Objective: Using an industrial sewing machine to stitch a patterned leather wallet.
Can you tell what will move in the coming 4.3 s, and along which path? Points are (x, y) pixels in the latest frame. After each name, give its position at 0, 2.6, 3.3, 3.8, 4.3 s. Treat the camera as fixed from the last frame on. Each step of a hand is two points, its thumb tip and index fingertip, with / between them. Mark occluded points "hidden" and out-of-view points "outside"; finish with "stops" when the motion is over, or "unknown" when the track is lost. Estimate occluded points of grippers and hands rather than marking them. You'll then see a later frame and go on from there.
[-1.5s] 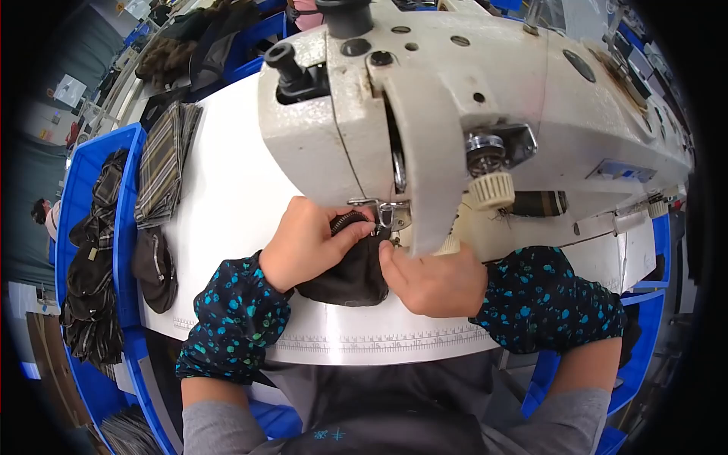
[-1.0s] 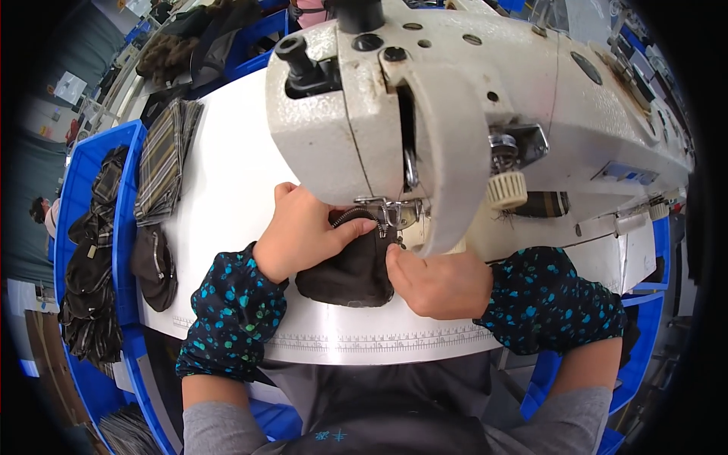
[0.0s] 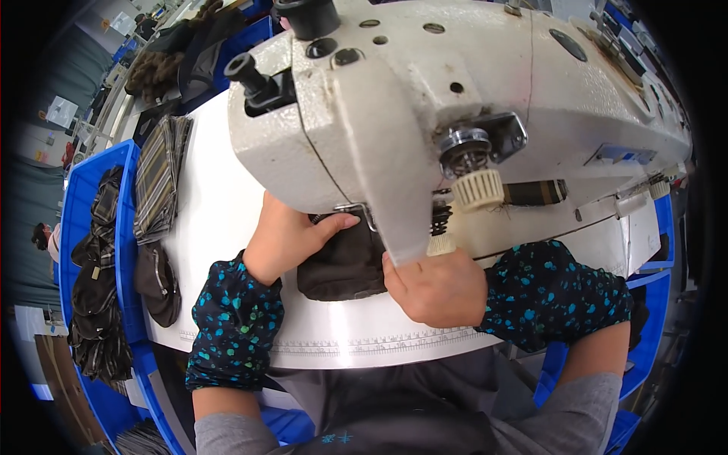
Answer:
plaid wallet panel: (532, 192) (511, 209) (349, 259) (335, 276) (338, 277)
dark leather piece with zipper: (157, 284) (157, 284) (167, 264) (209, 296) (338, 414)
left hand: (345, 222)/(336, 186) outside (146, 274)/(140, 269) (139, 344)/(140, 340) (304, 416)/(328, 415)
right hand: (401, 281)/(404, 275) (504, 238)/(516, 237) (350, 318)/(332, 292) (348, 333)/(330, 310) (330, 412)/(338, 413)

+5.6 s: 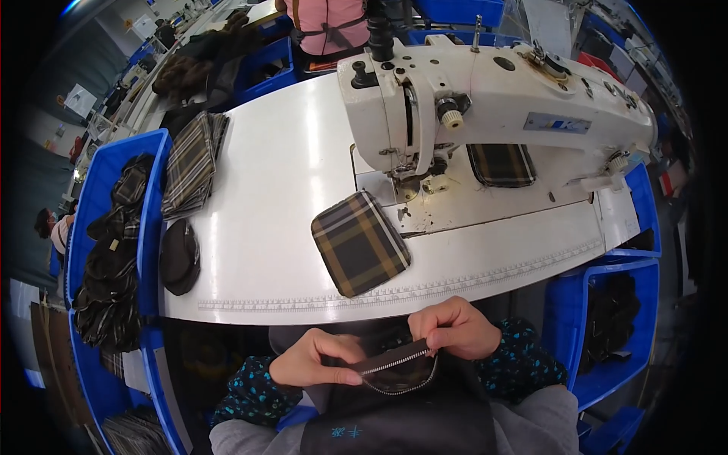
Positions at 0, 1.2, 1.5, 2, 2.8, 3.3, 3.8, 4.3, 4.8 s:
plaid wallet panel: (359, 243) (359, 243) (377, 211) hidden hidden hidden hidden hidden hidden
dark leather piece with zipper: (396, 369) (368, 328) (356, 265) (363, 244) (363, 242) (366, 244) (365, 229) (364, 213) (372, 185)
left hand: (356, 383)/(364, 371) (351, 294)/(350, 293) (371, 216)/(367, 218) (380, 206)/(378, 202) (378, 204)/(376, 195) (379, 204)/(376, 197) (373, 186)/(375, 172) (354, 171)/(362, 159) (371, 219)/(383, 195)
right hand: (426, 341)/(431, 351) (387, 322)/(394, 310) (408, 259)/(395, 241) (409, 262)/(408, 251) (403, 269)/(399, 248) (411, 268)/(408, 252) (410, 247)/(406, 231) (407, 244)/(403, 217) (401, 219)/(402, 200)

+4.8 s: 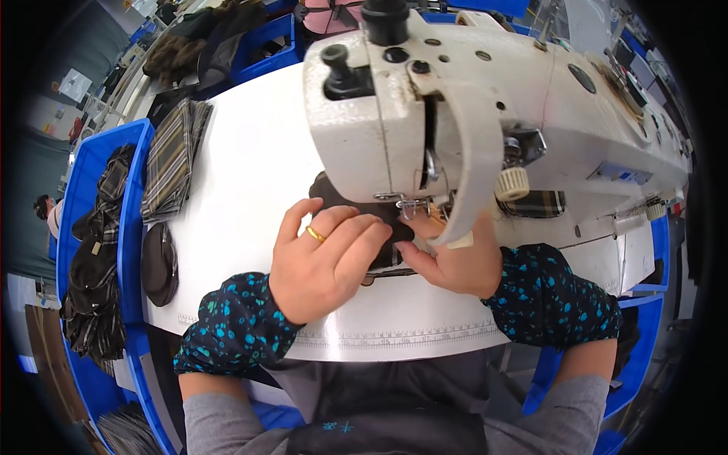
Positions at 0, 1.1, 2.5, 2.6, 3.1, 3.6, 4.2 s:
dark leather piece with zipper: (366, 215) (365, 209) (370, 228) (373, 226) (356, 230) (363, 224) (362, 227)
left hand: (364, 249)/(380, 223) (374, 258)/(368, 231) (384, 243)/(385, 226) (382, 235)/(382, 217) (380, 226)/(386, 201) (382, 232)/(388, 209) (387, 222)/(389, 202)
right hand: (402, 246)/(405, 222) (417, 242)/(426, 242) (415, 266)/(415, 254) (419, 261)/(409, 238) (419, 257)/(403, 230) (418, 243)/(407, 228) (414, 240)/(408, 229)

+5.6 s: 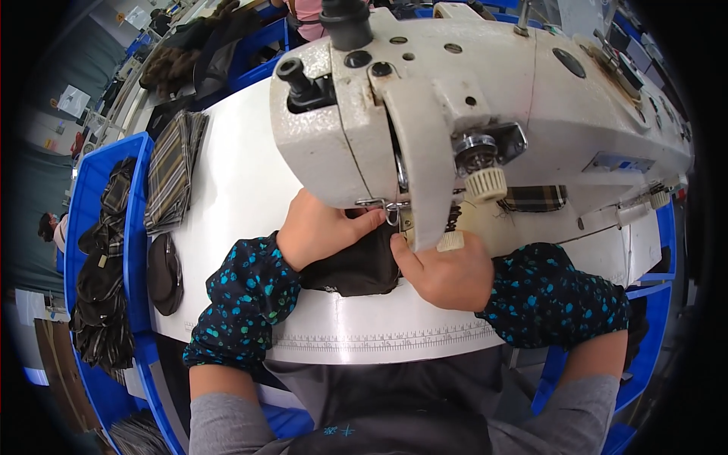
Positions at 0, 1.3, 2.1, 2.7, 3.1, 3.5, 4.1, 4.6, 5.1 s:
dark leather piece with zipper: (350, 262) (344, 221) (361, 223) (352, 223) (353, 223) (353, 218) (320, 186) stops
left hand: (378, 220)/(371, 201) (361, 257)/(376, 231) (365, 258)/(362, 238) (373, 266)/(380, 248) (379, 267)/(386, 248) (373, 231)/(373, 215) (379, 235)/(384, 218) (383, 223)/(385, 208) (380, 228)/(384, 212)
right hand: (415, 262)/(400, 238) (402, 247)/(410, 242) (416, 251)/(414, 245) (409, 281)/(405, 268) (413, 289)/(405, 271) (414, 267)/(396, 235) (409, 243)/(404, 234) (417, 241)/(402, 230) (416, 249)/(406, 236)

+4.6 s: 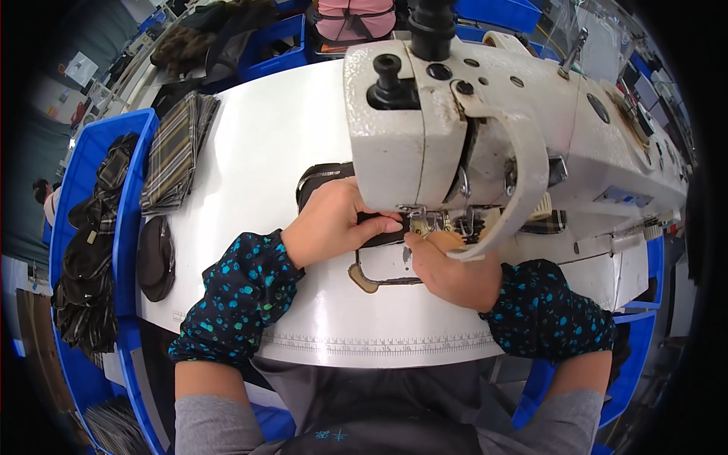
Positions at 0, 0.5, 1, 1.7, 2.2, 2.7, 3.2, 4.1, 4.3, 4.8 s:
dark leather piece with zipper: (330, 184) (330, 182) (326, 182) (319, 186) (362, 242) (346, 263) (344, 277) (351, 285) (357, 283) (358, 272)
left hand: (393, 229)/(396, 215) (390, 234)/(395, 218) (394, 235)/(393, 217) (393, 235)/(390, 213) (385, 225)/(384, 201) (377, 218)/(373, 206) (376, 215)/(377, 197) (370, 223)/(373, 204) (374, 222)/(376, 203) (362, 214)/(365, 196)
right hand: (422, 250)/(410, 238) (420, 258)/(412, 245) (423, 248)/(414, 239) (420, 248)/(413, 237) (415, 255)/(416, 250) (412, 272)/(417, 268) (412, 282)/(407, 269) (407, 291)/(413, 285) (409, 277)/(410, 269) (409, 263)/(415, 262)

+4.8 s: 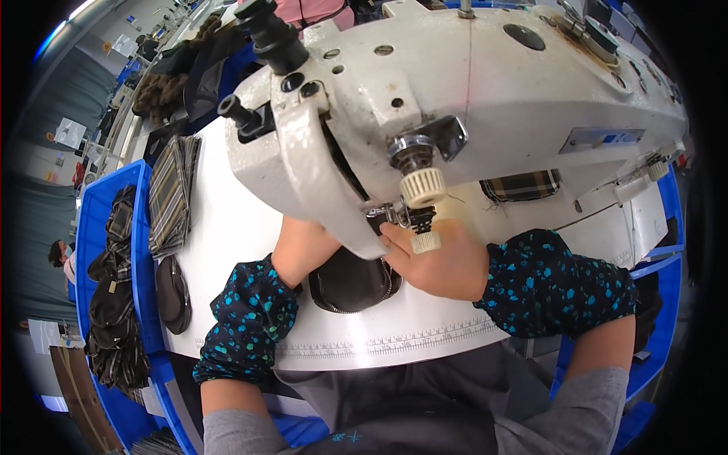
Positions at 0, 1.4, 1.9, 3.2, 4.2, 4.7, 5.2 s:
dark leather piece with zipper: (353, 275) (341, 238) (336, 230) (344, 230) (354, 241) (340, 227) (338, 227)
left hand: (348, 218)/(347, 199) (372, 275)/(380, 255) (366, 249)/(372, 227) (365, 274)/(386, 250) (342, 234)/(358, 224) (357, 241)/(374, 228) (365, 247)/(378, 232)
right hand: (399, 258)/(404, 256) (409, 301)/(401, 277) (407, 279)/(409, 269) (408, 292)/(394, 275) (407, 271)/(382, 243) (399, 271)/(384, 252) (406, 273)/(389, 254)

